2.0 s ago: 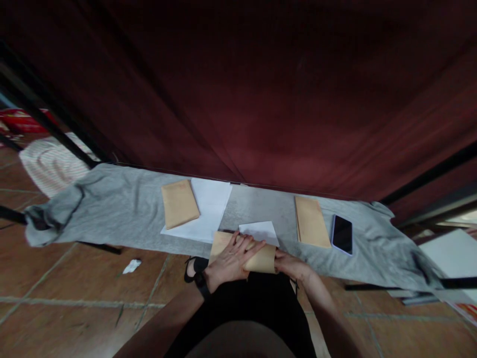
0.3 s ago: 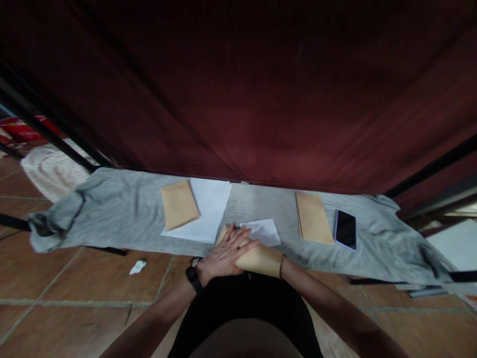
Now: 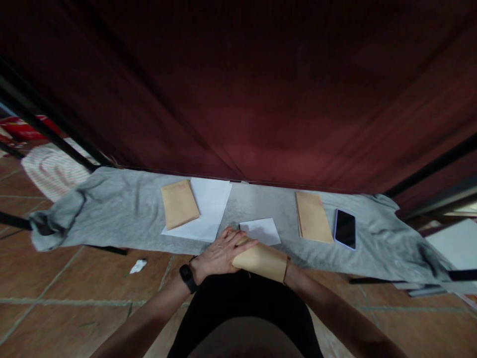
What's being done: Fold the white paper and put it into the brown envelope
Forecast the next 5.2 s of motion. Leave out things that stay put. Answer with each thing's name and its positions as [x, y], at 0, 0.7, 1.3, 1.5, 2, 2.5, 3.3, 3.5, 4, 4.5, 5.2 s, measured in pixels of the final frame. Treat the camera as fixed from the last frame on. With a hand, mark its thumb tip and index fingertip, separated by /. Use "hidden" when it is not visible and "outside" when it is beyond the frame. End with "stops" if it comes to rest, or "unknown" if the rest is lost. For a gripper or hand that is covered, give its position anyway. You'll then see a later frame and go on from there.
brown paper envelope: [255, 258] [238, 244] [229, 242] [226, 243] [223, 243] [223, 243] [222, 244] [222, 244] [223, 242] [228, 243] [237, 243]
folded white paper: [261, 233] [261, 233] [262, 231] [261, 230] [280, 213] [277, 237] [272, 234] [270, 238] [267, 232] [263, 236] [266, 232]
left hand: [238, 266]/[255, 243] [228, 257]/[241, 232] [226, 258]/[230, 229] [223, 259]/[226, 230] [217, 260]/[220, 232] [218, 260]/[220, 232] [218, 262]/[220, 232] [218, 262]/[220, 232] [219, 260]/[221, 230] [223, 259]/[227, 230] [230, 257]/[235, 229]
right hand: [230, 262]/[223, 233] [259, 244]/[253, 237] [273, 232]/[274, 227] [269, 235]/[276, 228] [289, 226]/[289, 230] [292, 236]/[294, 238] [286, 235]/[286, 237] [286, 235]/[285, 237] [279, 233]/[277, 236] [272, 234]/[272, 240] [262, 240]/[260, 241]

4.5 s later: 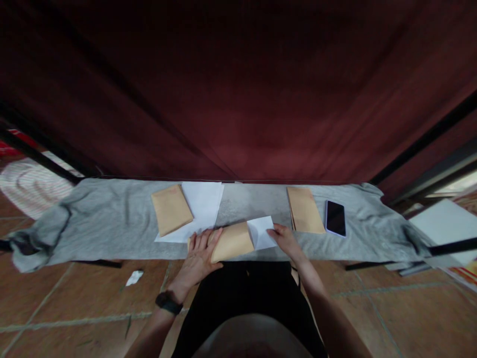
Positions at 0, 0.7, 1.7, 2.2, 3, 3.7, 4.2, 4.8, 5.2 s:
brown paper envelope: [223, 244] [232, 243] [240, 221] [247, 216] [250, 215] [244, 216] stops
folded white paper: [256, 233] [258, 229] [268, 229] hidden hidden hidden hidden hidden hidden
left hand: [220, 260]/[221, 230] [226, 258]/[229, 229] [246, 240]/[242, 238] [252, 236]/[246, 230] [255, 242]/[237, 225] [246, 244]/[241, 230] [244, 244]/[239, 228] [240, 226]/[240, 220] [247, 201]/[247, 193]
right hand: [266, 231]/[266, 236] [257, 237]/[255, 238] [262, 233]/[260, 233] [262, 234]/[261, 233] [260, 233]/[259, 235] [262, 240]/[257, 228] [260, 240]/[256, 230] [256, 244]/[250, 233] [255, 244]/[250, 233]

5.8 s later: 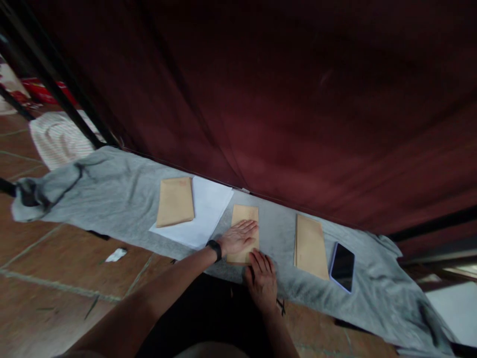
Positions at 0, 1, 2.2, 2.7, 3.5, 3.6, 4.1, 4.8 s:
left hand: [253, 240]/[258, 229] [238, 264]/[246, 258] [237, 279]/[246, 262] [232, 276]/[237, 260] [256, 225]/[260, 216] [257, 230]/[261, 220] [256, 268]/[260, 251] [245, 296]/[251, 266]
right hand: [251, 269]/[249, 255] [254, 266]/[250, 259] [244, 278]/[243, 261] [255, 277]/[253, 261] [255, 276]/[252, 261] [255, 276]/[252, 261] [255, 277]/[252, 262] [255, 263]/[251, 249]

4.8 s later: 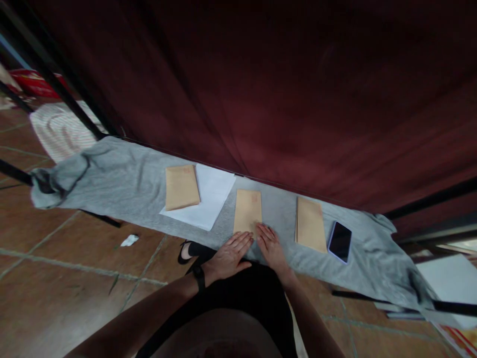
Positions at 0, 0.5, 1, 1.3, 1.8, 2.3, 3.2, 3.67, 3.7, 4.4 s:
left hand: [251, 266]/[255, 242] [251, 265]/[254, 242] [251, 266]/[255, 242] [250, 266]/[251, 241] [245, 256]/[244, 239] [246, 242]/[248, 234] [254, 243]/[252, 246] [254, 209]/[256, 201] [255, 208]/[256, 199] [262, 214]/[266, 205]
right hand: [259, 240]/[254, 228] [249, 222]/[244, 212] [251, 250]/[250, 232] [253, 255]/[253, 236] [259, 243]/[263, 232] [261, 230]/[259, 230] [257, 245]/[252, 233] [254, 247]/[251, 235] stops

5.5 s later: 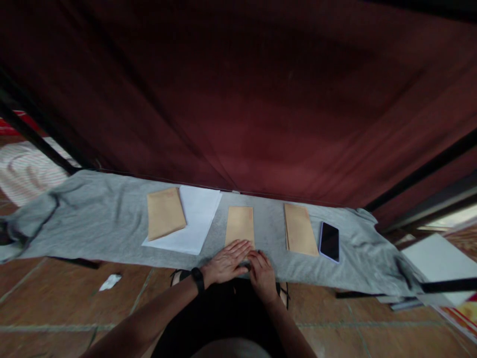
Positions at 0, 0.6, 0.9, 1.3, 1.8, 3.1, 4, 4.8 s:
left hand: [248, 273]/[254, 251] [244, 287]/[251, 259] [242, 285]/[250, 260] [242, 282]/[250, 260] [242, 278]/[250, 260] [240, 275]/[251, 259] [241, 276]/[249, 263] [230, 270]/[239, 261]
right hand: [253, 267]/[244, 258] [251, 264]/[244, 252] [250, 253]/[245, 242] [249, 234]/[246, 225] [247, 222]/[247, 213] [236, 222]/[233, 213] [238, 249]/[232, 239] [251, 278]/[249, 257]

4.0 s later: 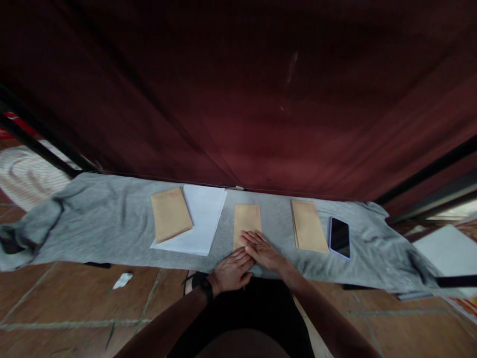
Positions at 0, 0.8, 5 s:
left hand: [251, 276]/[259, 262] [240, 270]/[249, 260] [235, 262]/[245, 252]
right hand: [247, 249]/[240, 238] [262, 277]/[258, 256] unknown

